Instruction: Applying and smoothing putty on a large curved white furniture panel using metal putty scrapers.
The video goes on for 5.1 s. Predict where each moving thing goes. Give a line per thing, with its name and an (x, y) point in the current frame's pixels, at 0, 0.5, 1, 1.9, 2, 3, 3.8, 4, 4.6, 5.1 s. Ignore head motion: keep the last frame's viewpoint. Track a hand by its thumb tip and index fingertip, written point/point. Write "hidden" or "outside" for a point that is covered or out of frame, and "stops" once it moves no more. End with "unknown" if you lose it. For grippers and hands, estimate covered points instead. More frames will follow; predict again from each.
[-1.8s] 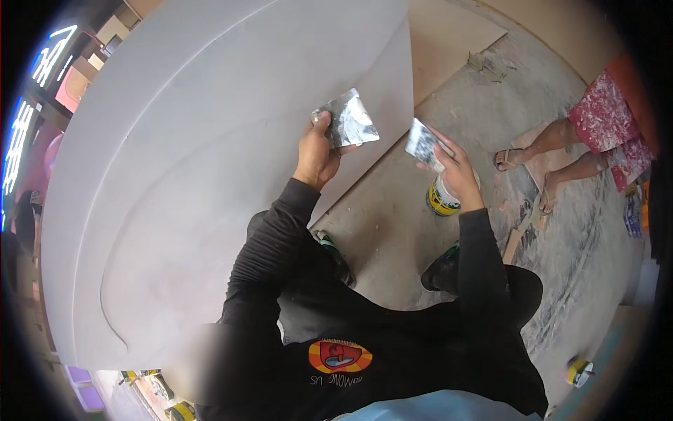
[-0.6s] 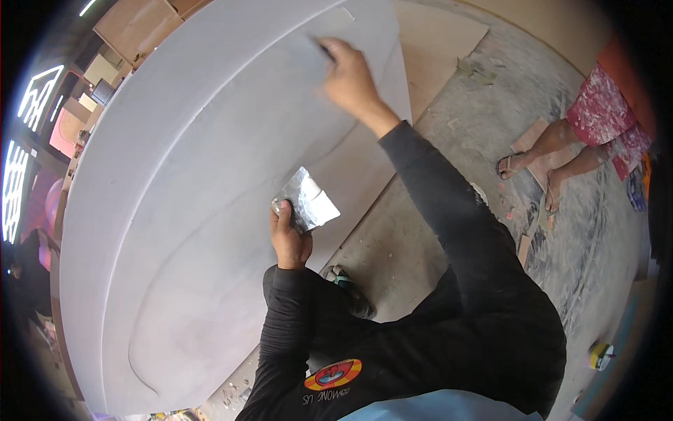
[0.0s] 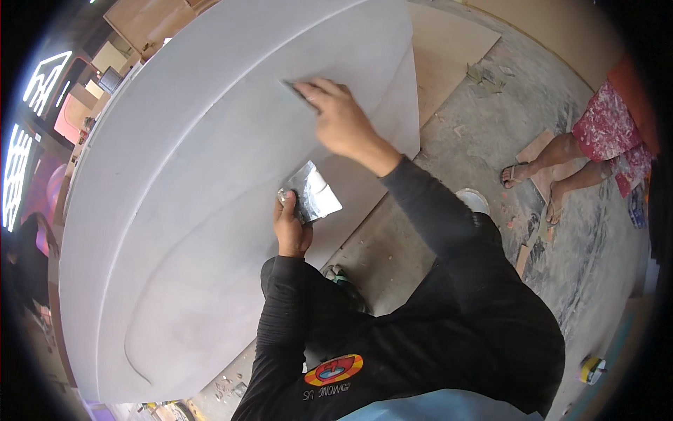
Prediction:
wide metal putty scraper: (310, 194) (316, 191) (323, 190) (329, 188) (330, 187) (316, 188) (321, 189) (327, 188) (300, 186) (307, 184)
small metal putty scraper: (300, 96) (323, 66) (282, 82) (314, 41) (297, 50) (366, 36) (341, 96) (393, 64) (360, 96) (388, 86)
left hand: (289, 193)/(294, 184) (295, 190)/(301, 183) (301, 186)/(308, 179) (309, 182)/(315, 176) (310, 182)/(316, 175) (320, 171)/(325, 166) (303, 185)/(309, 180) (303, 184)/(309, 179) (275, 185)/(284, 173) (281, 184)/(289, 173)
right hand: (319, 106)/(304, 80) (333, 75)/(325, 49) (298, 99)/(283, 72) (317, 56)/(316, 34) (301, 69)/(300, 44) (409, 26)/(408, 20) (356, 98)/(350, 78) (386, 79)/(383, 68) (366, 109)/(358, 84) (385, 101)/(380, 80)

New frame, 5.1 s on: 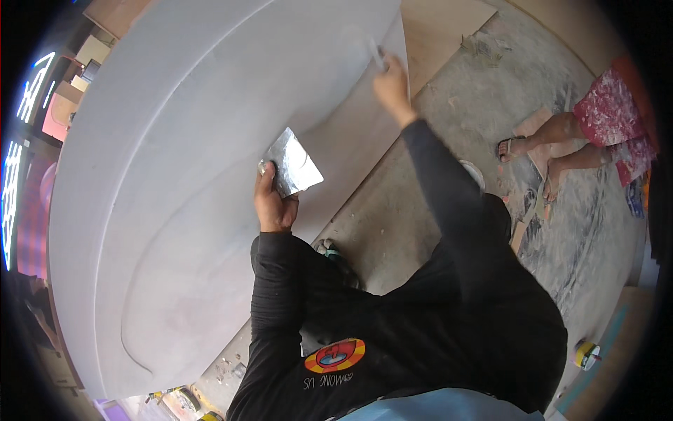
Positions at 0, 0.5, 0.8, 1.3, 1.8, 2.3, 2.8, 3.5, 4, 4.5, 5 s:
small metal putty scraper: (377, 57) (344, 102) (358, 49) (369, 42) (369, 36) (370, 31) (354, 83) (383, 25) (322, 139) (389, 27) (398, 36)
right hand: (374, 73)/(369, 50) (357, 104)/(343, 81) (366, 64)/(361, 41) (376, 57)/(360, 33) (366, 57)/(363, 35) (380, 50)/(364, 27) (363, 100)/(357, 80) (390, 39)/(376, 17) (352, 147)/(319, 137) (393, 42)/(385, 21) (398, 49)/(387, 24)

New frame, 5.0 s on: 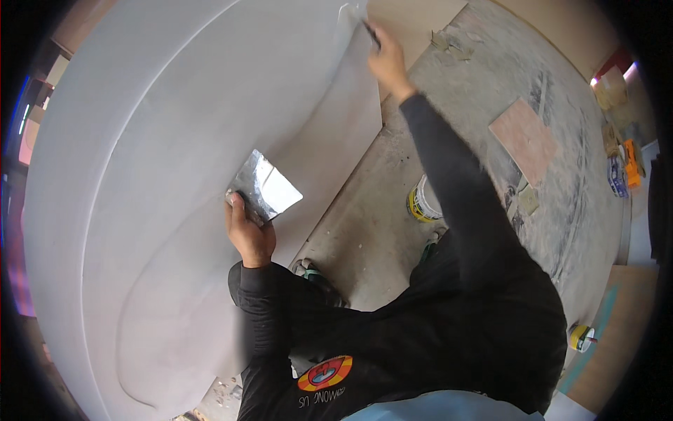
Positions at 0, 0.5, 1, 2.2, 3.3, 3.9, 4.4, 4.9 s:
small metal putty scraper: (371, 35) (306, 117) (329, 26) outside (290, 8) (236, 42) (235, 33) outside
left hand: (229, 197)/(238, 181) (229, 197)/(237, 181) (227, 197)/(235, 180) (230, 193)/(239, 179) (231, 193)/(240, 179) (237, 189)/(246, 175) stops
right hand: (372, 49)/(360, 22) (328, 122)/(311, 93) (329, 42)/(332, 21) (313, 2)/outside (311, 12)/outside (261, 54)/(243, 23) (254, 47)/(246, 14) outside

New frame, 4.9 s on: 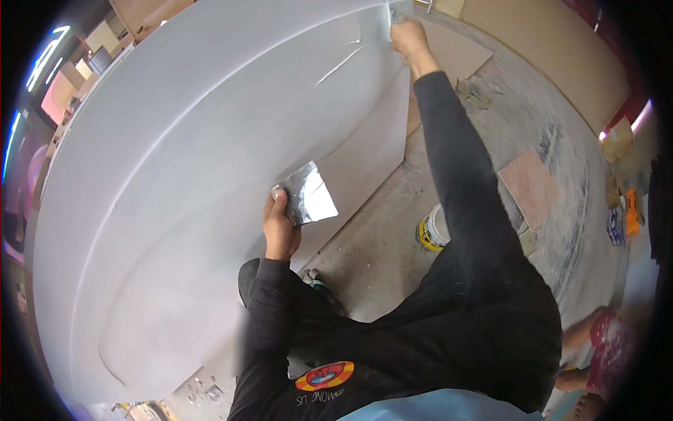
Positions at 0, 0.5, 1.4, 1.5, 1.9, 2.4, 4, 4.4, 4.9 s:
wide metal putty scraper: (306, 195) (310, 191) (315, 192) (317, 199) (322, 193) (311, 198) (343, 202) (351, 219) (362, 224)
small metal putty scraper: (392, 22) (307, 75) (311, 39) (247, 75) (373, 51) (367, 71) (419, 59) (318, 95) (384, 76)
left hand: (280, 190)/(289, 181) (285, 186)/(295, 177) (291, 183)/(301, 177) (297, 182)/(307, 177) (301, 184)/(310, 177) (288, 190)/(299, 182) (321, 192)/(331, 187) (338, 199)/(346, 201) (351, 204)/(359, 206)
right hand: (391, 30)/(386, 22) (317, 92)/(305, 57) (309, 59)/(306, 35) (258, 99)/(254, 65) (371, 65)/(369, 37) (376, 77)/(379, 59) (414, 73)/(412, 71) (324, 111)/(318, 84) (377, 86)/(383, 68)

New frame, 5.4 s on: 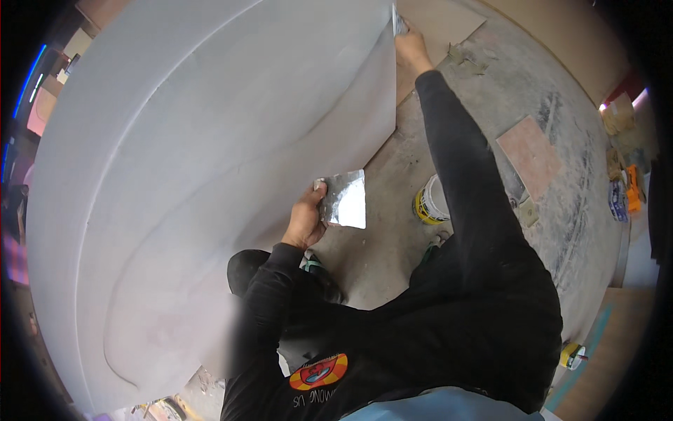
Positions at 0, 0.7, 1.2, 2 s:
small metal putty scraper: (399, 21) (351, 99) (365, 109) (324, 145)
right hand: (400, 37)/(400, 19) (351, 109)/(347, 84) (366, 117)/(364, 95) (333, 159)/(324, 140)

